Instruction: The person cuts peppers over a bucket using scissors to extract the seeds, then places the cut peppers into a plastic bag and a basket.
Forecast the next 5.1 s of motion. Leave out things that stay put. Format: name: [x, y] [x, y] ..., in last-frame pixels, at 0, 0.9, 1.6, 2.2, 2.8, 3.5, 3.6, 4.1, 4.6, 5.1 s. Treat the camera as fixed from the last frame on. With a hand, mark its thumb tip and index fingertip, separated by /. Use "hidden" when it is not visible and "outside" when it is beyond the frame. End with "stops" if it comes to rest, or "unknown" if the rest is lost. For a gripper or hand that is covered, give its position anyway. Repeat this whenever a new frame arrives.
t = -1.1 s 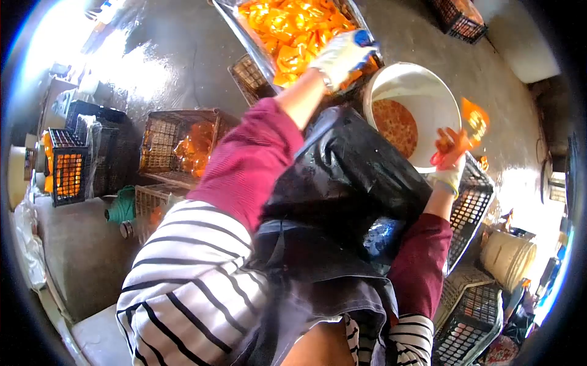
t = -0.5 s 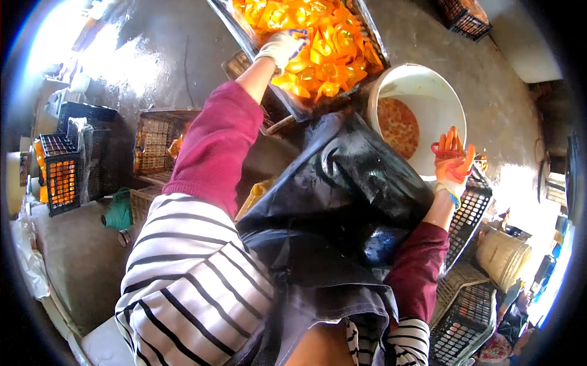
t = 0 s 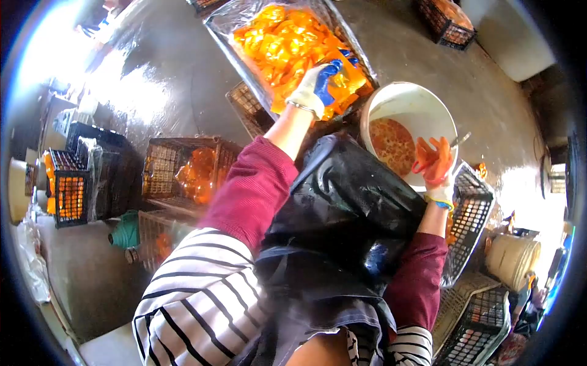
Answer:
red-handled scissors: [442, 153] [420, 141] [445, 158] [469, 238] [467, 238] [471, 240] [471, 238] [465, 166] [470, 201] [455, 174]
orange plastic pouch: [345, 84] [418, 104] [460, 132] [478, 219] [469, 218] [471, 219] [476, 220] [465, 143] [486, 168] hidden
left hand: [337, 63]/[347, 58] [411, 83]/[415, 88] [456, 128]/[457, 121] [479, 217]/[474, 216] [465, 217]/[463, 213] [476, 214]/[470, 214] [478, 215]/[475, 218] [459, 142]/[457, 134] [313, 66]/[319, 61] [337, 102]/[325, 88]
right hand: [449, 149]/[436, 139] [417, 140]/[410, 138] [440, 156]/[439, 152] [466, 235]/[464, 232] [465, 232]/[457, 233] [473, 235]/[462, 234] [473, 233]/[463, 232] [463, 168]/[455, 165] [476, 190]/[464, 181] [467, 160]/[451, 146]

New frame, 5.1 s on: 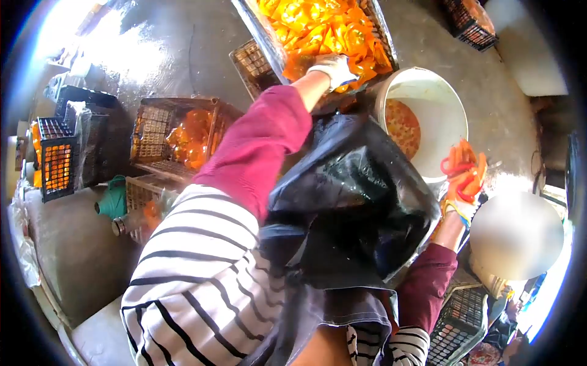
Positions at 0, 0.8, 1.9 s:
red-handled scissors: [467, 175] [435, 152] [432, 144]
orange plastic pouch: [307, 67] [395, 53] [436, 97]
left hand: [355, 76]/[343, 60] [398, 60]/[399, 51] [440, 77]/[437, 81]
right hand: [481, 164]/[468, 147] [443, 138]/[432, 129] [428, 137]/[424, 131]

